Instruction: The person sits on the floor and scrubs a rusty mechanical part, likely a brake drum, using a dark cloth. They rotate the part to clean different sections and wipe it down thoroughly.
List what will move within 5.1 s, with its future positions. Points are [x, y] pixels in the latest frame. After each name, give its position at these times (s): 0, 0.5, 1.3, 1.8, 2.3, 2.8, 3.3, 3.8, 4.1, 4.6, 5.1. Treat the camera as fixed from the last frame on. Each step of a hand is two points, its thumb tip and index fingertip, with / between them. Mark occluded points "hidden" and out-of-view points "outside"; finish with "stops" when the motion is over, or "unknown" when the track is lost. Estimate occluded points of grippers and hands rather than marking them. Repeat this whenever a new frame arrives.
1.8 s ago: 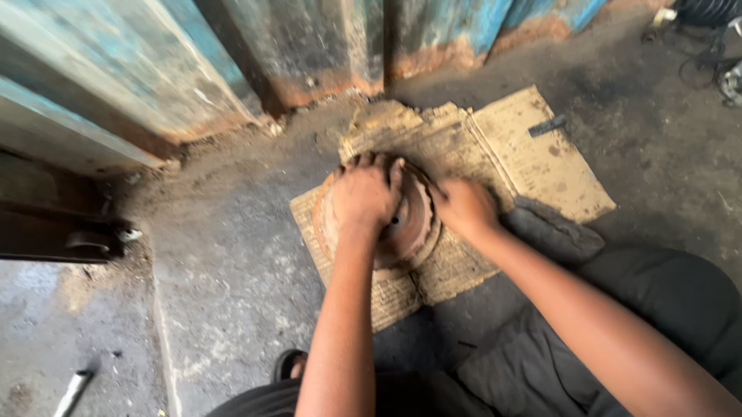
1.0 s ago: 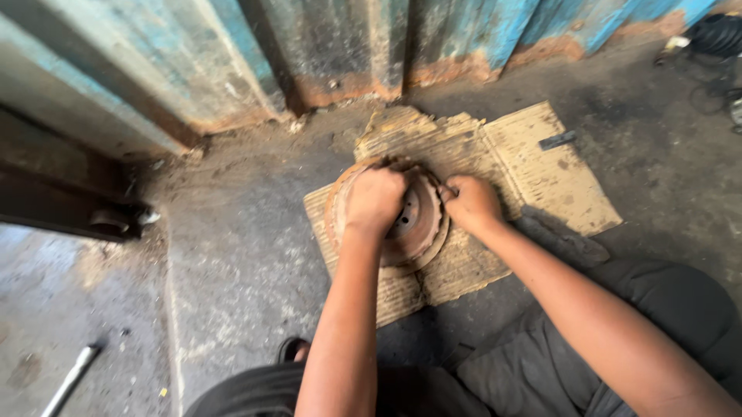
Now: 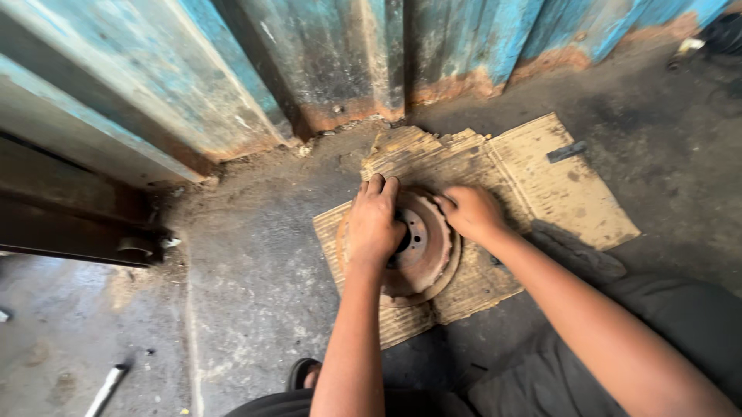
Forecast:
rusty brake drum: [399, 243] [395, 238] [396, 245] [400, 236] [389, 230] [386, 230] [385, 232] [389, 230] [389, 228] [389, 223] [383, 233]
left hand: [392, 223]/[396, 183] [388, 217]/[387, 185] [389, 220]/[385, 192] [388, 217]/[382, 199] [374, 210]/[363, 194] [379, 208]/[362, 192] [376, 209]/[362, 194] [376, 205]/[365, 186] [378, 202]/[365, 184] [384, 203]/[364, 189] [378, 206]/[383, 164]
right hand: [436, 196]/[447, 199] [452, 221]/[458, 225] [457, 224]/[463, 231] [450, 208]/[458, 207] [450, 219]/[458, 226] [439, 198]/[447, 201] [443, 216]/[456, 227] [456, 220]/[459, 230] [450, 219]/[457, 225] [450, 212]/[456, 223] [440, 247]/[445, 251]

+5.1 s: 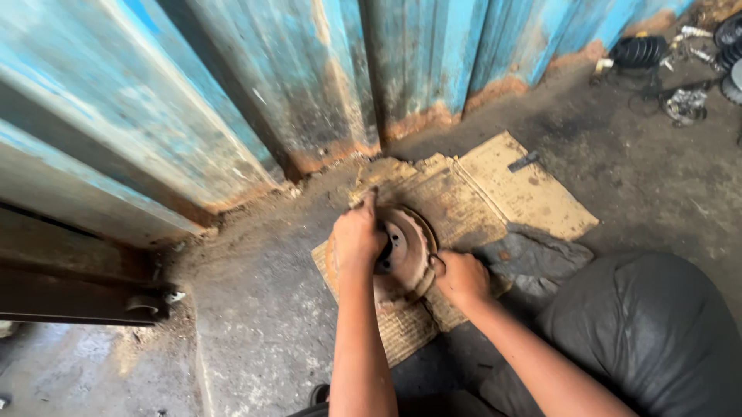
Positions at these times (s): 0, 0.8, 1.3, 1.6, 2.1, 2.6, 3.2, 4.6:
left hand: [372, 230]/[372, 192] [361, 235]/[353, 222] [362, 235]/[350, 222] [363, 234]/[351, 219] [361, 235]/[351, 221] [363, 231]/[353, 216] [361, 232]/[359, 217] [365, 236]/[355, 222]
right hand: [434, 259]/[439, 263] [430, 237]/[437, 243] [433, 250]/[438, 253] [434, 258]/[440, 261] [436, 269]/[436, 279] [429, 269]/[433, 273] [428, 246]/[432, 253] [429, 260]/[433, 263]

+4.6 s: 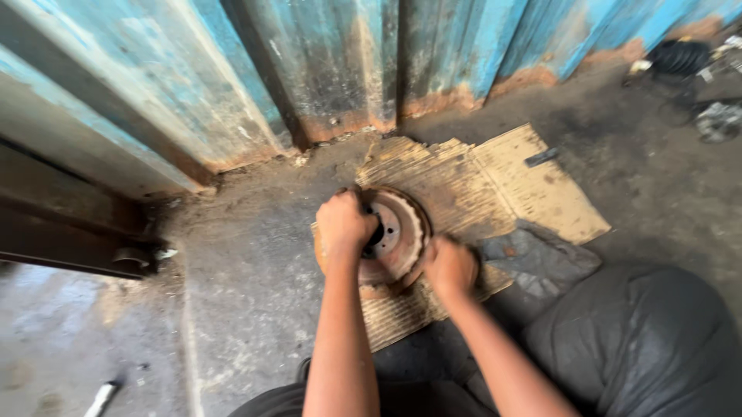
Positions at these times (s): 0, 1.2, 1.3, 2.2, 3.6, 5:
rusty brake drum: [372, 237] [388, 233] [385, 233] [389, 219] [389, 219] [369, 233]
dark grey cloth: [539, 259] [539, 259] [539, 259] [520, 242] [502, 220] [500, 217]
small brown sandpaper piece: hidden [492, 178] hidden hidden hidden [493, 194]
left hand: [367, 214]/[358, 200] [368, 216]/[363, 199] [366, 216]/[361, 195] [507, 231]/[485, 212] [420, 195]/[409, 191] [365, 187]/[341, 194]
right hand: [428, 245]/[432, 249] [500, 180]/[496, 170] [508, 182]/[507, 155] [488, 197]/[485, 202] [477, 170]/[461, 164] [456, 245]/[430, 224]

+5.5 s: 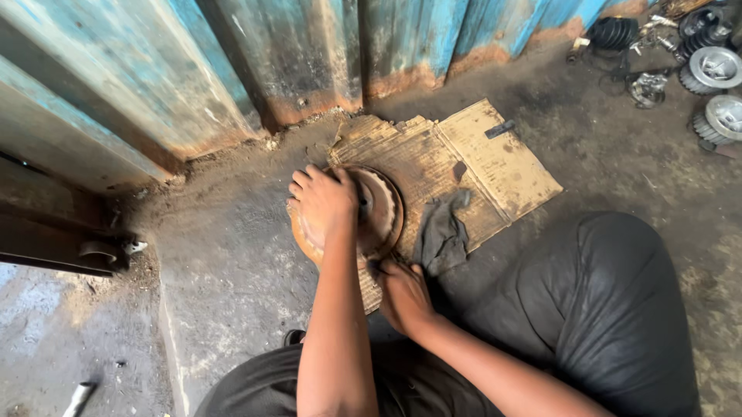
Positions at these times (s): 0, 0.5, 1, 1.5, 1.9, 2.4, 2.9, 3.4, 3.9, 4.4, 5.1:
rusty brake drum: [348, 217] [349, 218] [362, 205] [369, 211] [370, 207] [368, 217] stops
dark grey cloth: [441, 234] [427, 267] [449, 220] [465, 176] [524, 157] [488, 205] [471, 205] [409, 164] [431, 172] [430, 216] [485, 191]
left hand: [341, 173]/[315, 177] [343, 202]/[351, 164] [344, 188]/[354, 157] [345, 194]/[333, 175] [343, 194]/[331, 178] [341, 197]/[338, 163] [341, 188]/[335, 164] [341, 182]/[333, 152] [341, 184]/[331, 150] [347, 188]/[363, 148] [342, 198]/[332, 145]
right hand: [386, 287]/[379, 281] [446, 205]/[420, 203] [472, 177]/[461, 169] [505, 144]/[495, 123] [546, 130]/[563, 130] [424, 222]/[417, 212] [424, 248]/[421, 235] [387, 177]/[385, 176] [408, 197]/[409, 186] [409, 240]/[408, 237] [522, 169]/[519, 133]

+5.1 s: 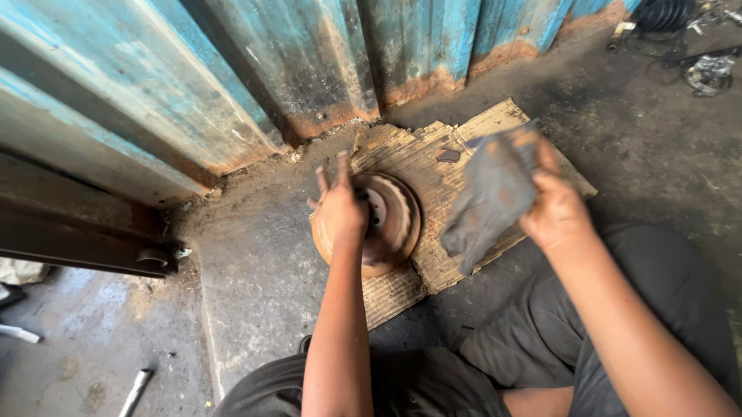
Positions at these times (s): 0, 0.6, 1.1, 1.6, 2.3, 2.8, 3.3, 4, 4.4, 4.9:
rusty brake drum: [366, 222] [350, 230] [346, 230] [346, 232] [346, 230] [345, 227] [357, 232] [371, 220] stops
dark grey cloth: [492, 197] [471, 223] [462, 224] [462, 231] [450, 215] [465, 240] [464, 172] [521, 196] [504, 206] [498, 203]
left hand: [351, 204]/[339, 153] [336, 207]/[324, 169] [336, 206]/[323, 171] [335, 207]/[318, 164] [337, 203]/[326, 169] [328, 192]/[323, 170] [346, 208]/[349, 197] [355, 205]/[334, 191] stops
right hand: [528, 174]/[526, 134] [414, 224]/[418, 221] [403, 213]/[402, 208] [403, 230]/[408, 240] [386, 192]/[398, 198] [410, 271]/[413, 270] [501, 130]/[488, 131] [455, 189]/[457, 196] [436, 215]/[437, 216] [416, 193]/[429, 207]

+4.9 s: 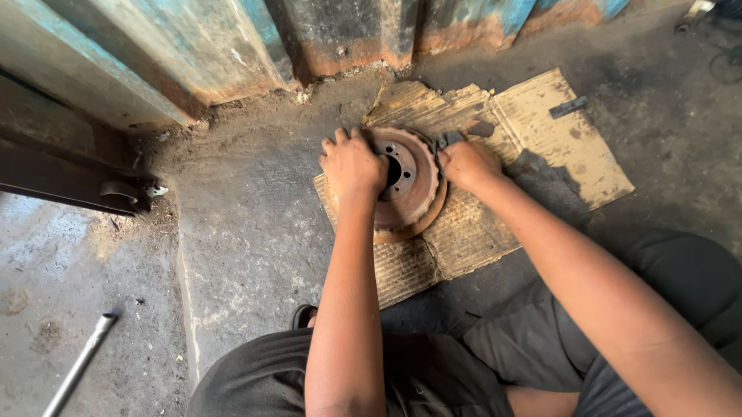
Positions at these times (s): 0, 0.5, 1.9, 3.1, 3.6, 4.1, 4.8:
dark grey cloth: [531, 183] [532, 208] [515, 215] [508, 217] [515, 219] [506, 215] [514, 210]
left hand: [375, 158]/[357, 140] [372, 156]/[355, 133] [377, 160]/[348, 133] [389, 160]/[405, 120] [385, 154]/[377, 115] [385, 165]/[375, 133] [390, 163]/[387, 121]
right hand: [440, 159]/[452, 177] [456, 209]/[453, 216] [455, 217]/[457, 213] [446, 240]/[452, 236] [460, 234]/[458, 229] [457, 229]/[457, 225] [460, 211]/[460, 210]

